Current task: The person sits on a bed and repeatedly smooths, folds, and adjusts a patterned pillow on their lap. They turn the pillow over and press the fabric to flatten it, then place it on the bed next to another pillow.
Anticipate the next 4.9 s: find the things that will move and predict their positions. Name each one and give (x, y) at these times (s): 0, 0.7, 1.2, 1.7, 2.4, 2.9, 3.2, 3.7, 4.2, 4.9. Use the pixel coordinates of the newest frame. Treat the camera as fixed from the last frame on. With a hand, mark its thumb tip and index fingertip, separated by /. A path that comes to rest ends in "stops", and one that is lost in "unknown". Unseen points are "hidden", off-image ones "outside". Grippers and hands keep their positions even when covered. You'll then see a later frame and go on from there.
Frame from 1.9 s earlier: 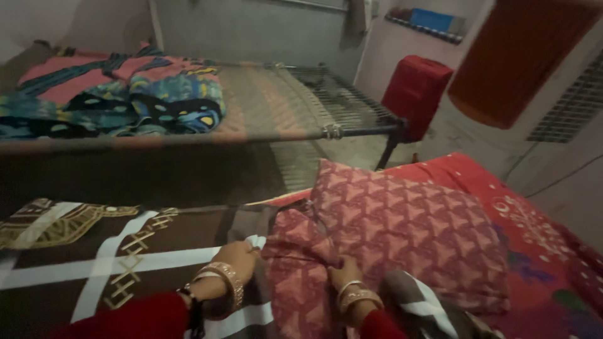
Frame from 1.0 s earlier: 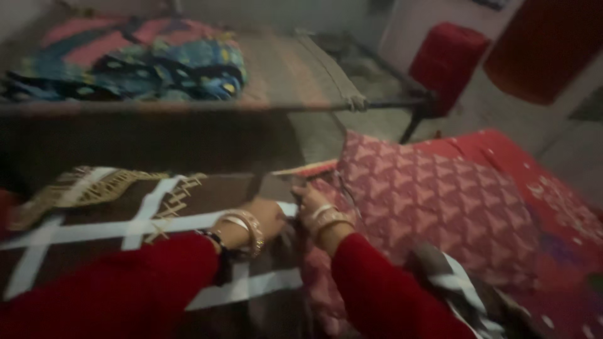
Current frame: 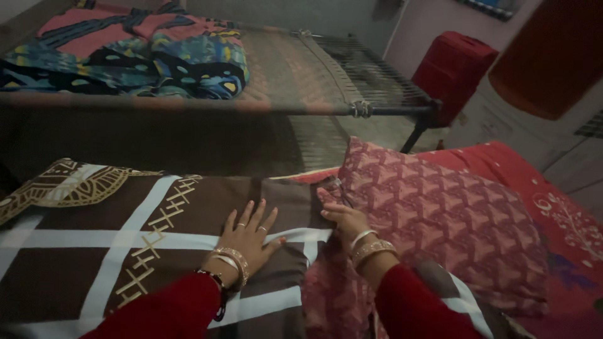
right hand: (325, 213)/(323, 206) (327, 185)/(324, 182) (342, 198)/(343, 196) (336, 219)/(333, 223) (320, 240)/(321, 244) (330, 242)/(335, 245) (332, 246)/(334, 240) (335, 244)/(332, 246) (331, 257)/(322, 253) (334, 260)/(327, 256)

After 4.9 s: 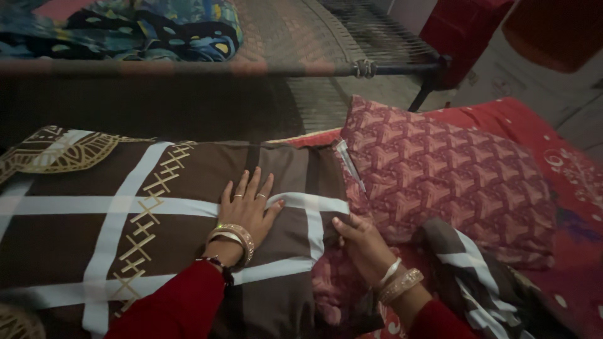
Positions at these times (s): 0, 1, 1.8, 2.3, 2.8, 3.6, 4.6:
pillow in brown checked cover: (168, 228) (169, 228) (172, 228) (173, 227) (175, 224) (175, 216) (178, 219)
left hand: (280, 203)/(269, 175) (302, 211)/(292, 181) (300, 214)/(293, 182) stops
right hand: (336, 221)/(329, 217) (339, 241)/(333, 239) (352, 240)/(356, 247) (364, 245)/(357, 245) (333, 261)/(333, 253) (348, 257)/(350, 258) (355, 249)/(353, 248)

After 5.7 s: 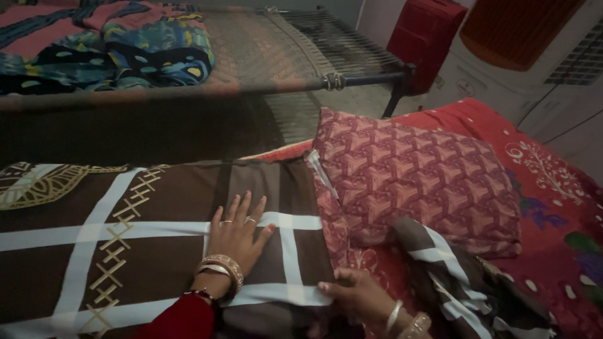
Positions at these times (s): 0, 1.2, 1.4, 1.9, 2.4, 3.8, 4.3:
pillow in brown checked cover: (144, 250) (145, 252) (146, 254) (144, 252) (146, 249) (156, 229) (157, 230)
left hand: (273, 227)/(264, 197) (280, 239)/(266, 209) (281, 241)/(268, 207) (281, 240)/(267, 208) (281, 232)/(273, 204) (313, 202)/(302, 173) (294, 210)/(282, 182)
right hand: (323, 286)/(323, 288) (323, 323)/(321, 325) (334, 333)/(350, 334) outside/(328, 319) outside (331, 182)/(326, 183) (322, 190)/(325, 193)

